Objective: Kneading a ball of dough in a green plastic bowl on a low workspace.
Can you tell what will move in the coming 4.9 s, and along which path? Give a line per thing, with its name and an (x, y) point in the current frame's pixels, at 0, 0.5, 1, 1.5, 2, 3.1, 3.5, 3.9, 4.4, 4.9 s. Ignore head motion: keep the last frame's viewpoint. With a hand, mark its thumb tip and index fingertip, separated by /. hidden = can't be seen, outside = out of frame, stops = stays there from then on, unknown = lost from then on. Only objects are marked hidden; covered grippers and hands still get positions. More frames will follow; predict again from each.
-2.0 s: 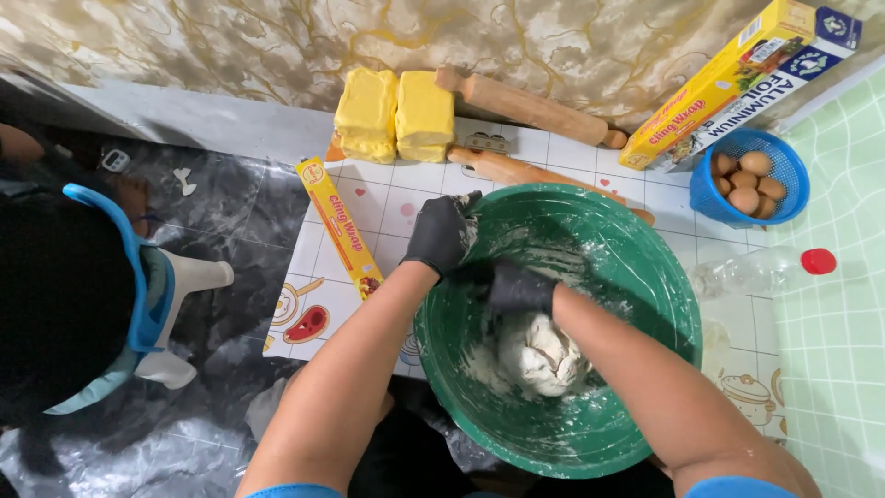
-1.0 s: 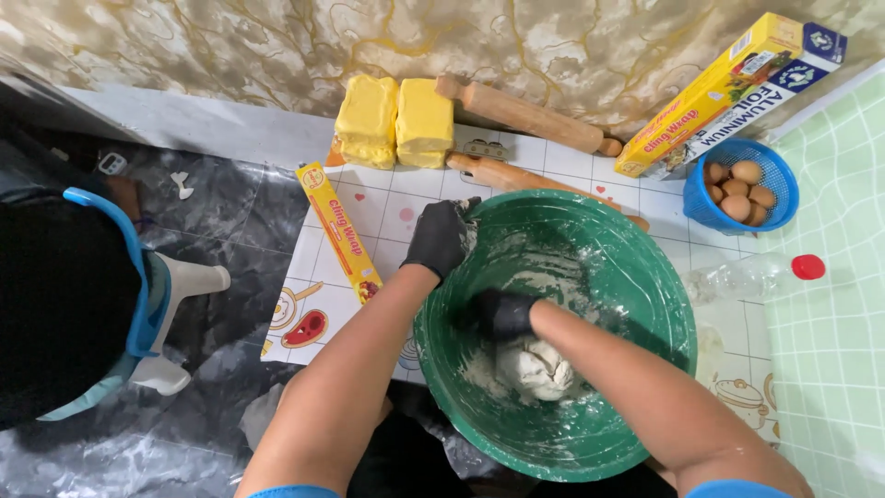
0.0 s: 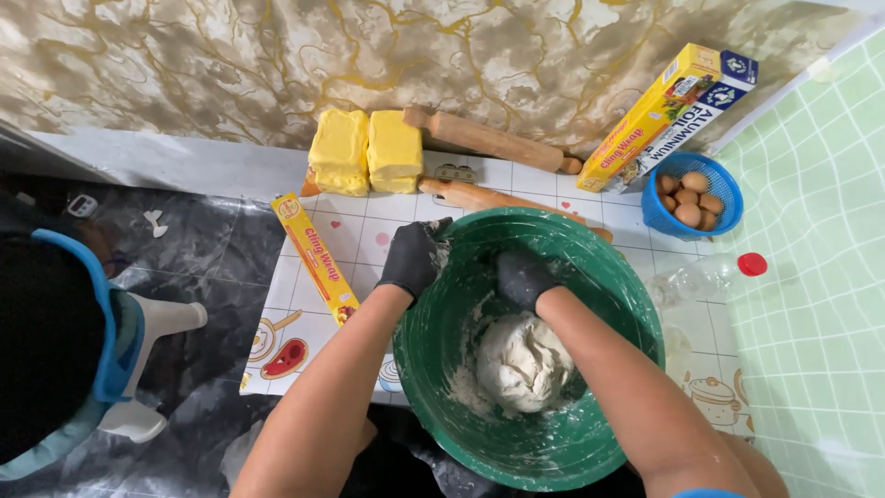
right hand: (489, 279)/(492, 270) (477, 284)/(480, 275) (458, 297)/(448, 282) (451, 291)/(445, 286) (421, 350)/(413, 343) (458, 338)/(444, 326) (511, 286)/(523, 285) (514, 287)/(524, 288) (490, 307)/(490, 298) (518, 292)/(525, 283)

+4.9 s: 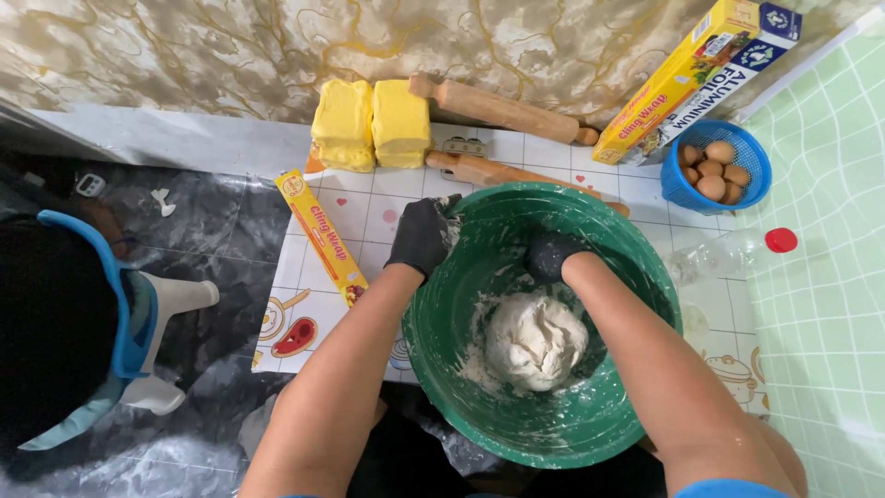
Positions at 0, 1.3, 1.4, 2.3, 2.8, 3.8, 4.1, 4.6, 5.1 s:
ball of white dough: (535, 340) (535, 340) (535, 340) (519, 354) (496, 363) (489, 330) (504, 316) (515, 360) (494, 381)
right hand: (526, 270)/(534, 261) (481, 304)/(477, 289) (474, 318)/(472, 302) (508, 361)/(508, 306) (514, 405)/(485, 317) (452, 298)/(466, 279) (475, 294)/(482, 260) (553, 413)/(533, 346) (482, 413)/(440, 350)

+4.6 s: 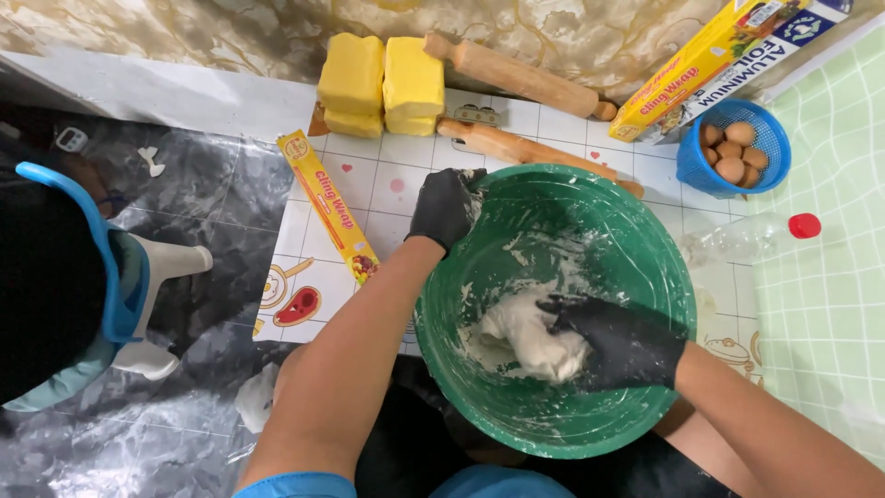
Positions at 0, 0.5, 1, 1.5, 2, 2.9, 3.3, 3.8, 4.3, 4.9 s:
ball of white dough: (534, 333) (513, 352) (498, 314) (531, 325) (515, 353) (539, 301) (538, 337) (534, 317) (540, 299) (540, 348)
right hand: (565, 387)/(546, 320) (493, 385)/(451, 321) (469, 277)/(476, 250) (547, 327)/(534, 284) (507, 372)/(482, 328) (507, 272)/(530, 224) (556, 389)/(542, 339) (479, 352)/(477, 337) (499, 259)/(518, 217) (550, 390)/(527, 299)

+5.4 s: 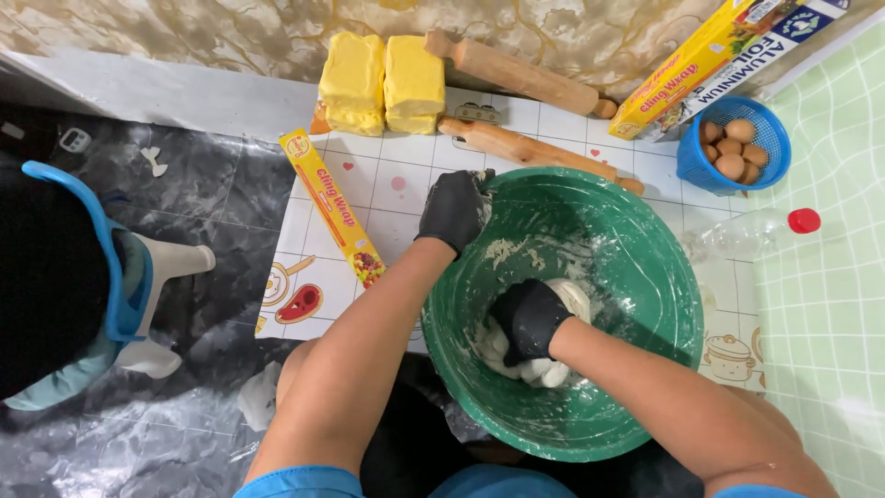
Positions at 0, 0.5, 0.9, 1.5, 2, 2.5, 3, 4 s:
ball of white dough: (542, 333) (559, 351) (550, 339) (505, 324) (499, 312) (504, 314) (493, 309) (492, 315)
right hand: (528, 377)/(516, 317) (545, 343)/(548, 316) (569, 358)/(561, 283) (527, 335)/(523, 271) (540, 313)/(535, 258) (556, 341)/(526, 283) (507, 274)/(499, 247) (480, 314)/(483, 258)

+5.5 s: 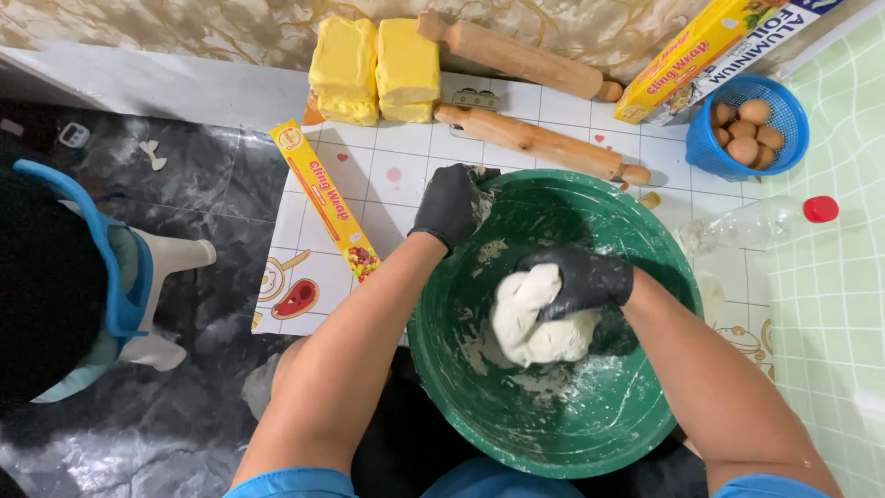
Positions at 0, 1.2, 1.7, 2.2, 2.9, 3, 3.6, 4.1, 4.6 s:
ball of white dough: (539, 318) (484, 281) stops
left hand: (473, 195)/(475, 191) (485, 195)/(485, 195) (481, 195)/(477, 195) (483, 198)/(478, 200) (486, 196)/(484, 199) (485, 195)/(483, 197) (490, 197)/(488, 195) stops
right hand: (539, 325)/(515, 272) (504, 358)/(496, 333) (498, 355)/(492, 323) (512, 370)/(501, 342) (467, 358)/(462, 322) (474, 365)/(468, 331) (499, 391)/(494, 367) (504, 363)/(505, 335) (505, 378)/(510, 357)

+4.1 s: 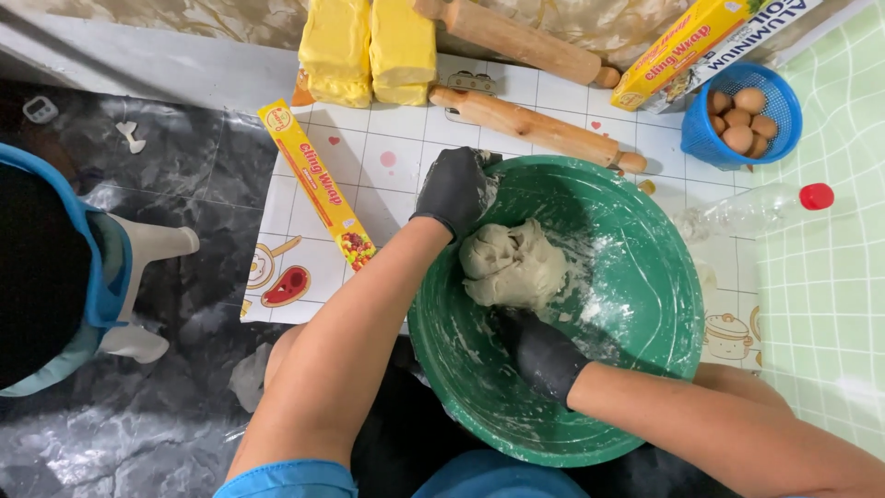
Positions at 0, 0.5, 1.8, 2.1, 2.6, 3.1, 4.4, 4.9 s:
green plastic bowl: (555, 310) (554, 312) (528, 280) stops
left hand: (490, 179)/(484, 181) (490, 178)/(483, 177) (448, 159)/(447, 147) (442, 160)/(446, 147) (445, 163)/(448, 150) (449, 159)/(449, 147) stops
right hand: (496, 350)/(498, 322) (497, 365)/(502, 344) (544, 244)/(535, 225) (550, 276)/(547, 262) (540, 317)/(542, 311) (556, 280)/(554, 260) (543, 337)/(551, 337) (499, 336)/(500, 329)

